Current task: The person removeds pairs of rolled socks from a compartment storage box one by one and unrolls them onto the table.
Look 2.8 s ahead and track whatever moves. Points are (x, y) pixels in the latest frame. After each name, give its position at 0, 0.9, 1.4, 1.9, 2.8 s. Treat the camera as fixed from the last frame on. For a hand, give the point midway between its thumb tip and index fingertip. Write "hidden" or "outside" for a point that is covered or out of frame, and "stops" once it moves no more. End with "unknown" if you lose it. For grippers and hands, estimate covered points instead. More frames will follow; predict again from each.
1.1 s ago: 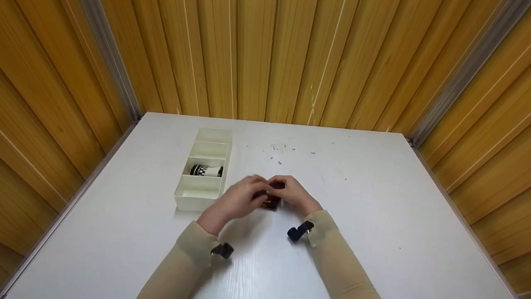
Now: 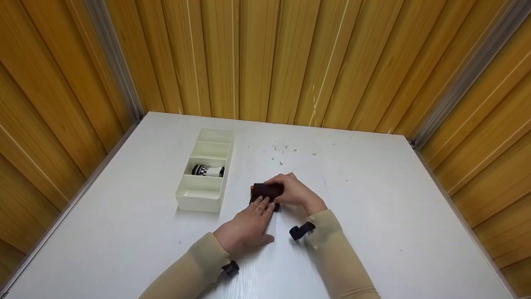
left hand: (278, 224) (279, 223) (279, 224) (280, 224) (278, 237)
right hand: (274, 196) (276, 176) (276, 180) (272, 177) (270, 176)

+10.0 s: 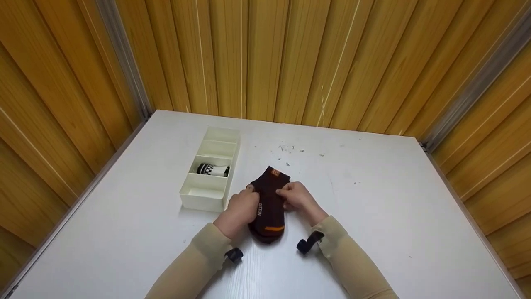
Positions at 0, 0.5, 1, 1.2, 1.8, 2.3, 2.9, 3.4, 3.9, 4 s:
dark brown sock with orange stripe: (270, 203) (275, 203) (289, 201) (299, 203) (300, 212) (294, 211) (289, 209) stops
dark brown sock with orange stripe: (257, 218) (255, 211) (260, 205) (260, 204) (258, 205) (255, 203) (253, 202) stops
left hand: (259, 206) (260, 206) (264, 209) (262, 208) (272, 205) (272, 210) unknown
right hand: (283, 197) (288, 192) (304, 192) (313, 193) (299, 195) (288, 211) (281, 208) (279, 209) (279, 203) (279, 197)

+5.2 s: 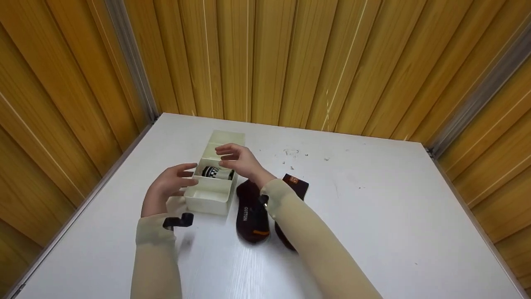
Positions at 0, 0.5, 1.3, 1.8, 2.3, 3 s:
black and white checkered sock pair: (217, 173) (217, 173) (213, 173) (213, 174) (214, 175) (220, 158)
right hand: (222, 159) (216, 171) (223, 179) (222, 177) (223, 179) (223, 158)

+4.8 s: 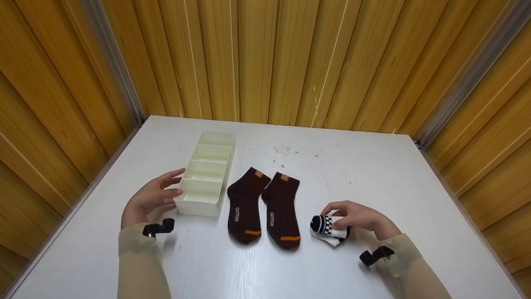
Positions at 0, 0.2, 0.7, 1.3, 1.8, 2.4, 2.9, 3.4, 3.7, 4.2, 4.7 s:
left hand: (190, 183) (189, 183) (187, 166) (308, 225) (320, 226) (319, 216) (318, 218) (315, 213) (314, 212) (324, 235) (331, 248)
right hand: (333, 226) (332, 228) (330, 224) (334, 226) (333, 224) (331, 218) (330, 219) (329, 213) (328, 216) (331, 208) (328, 215)

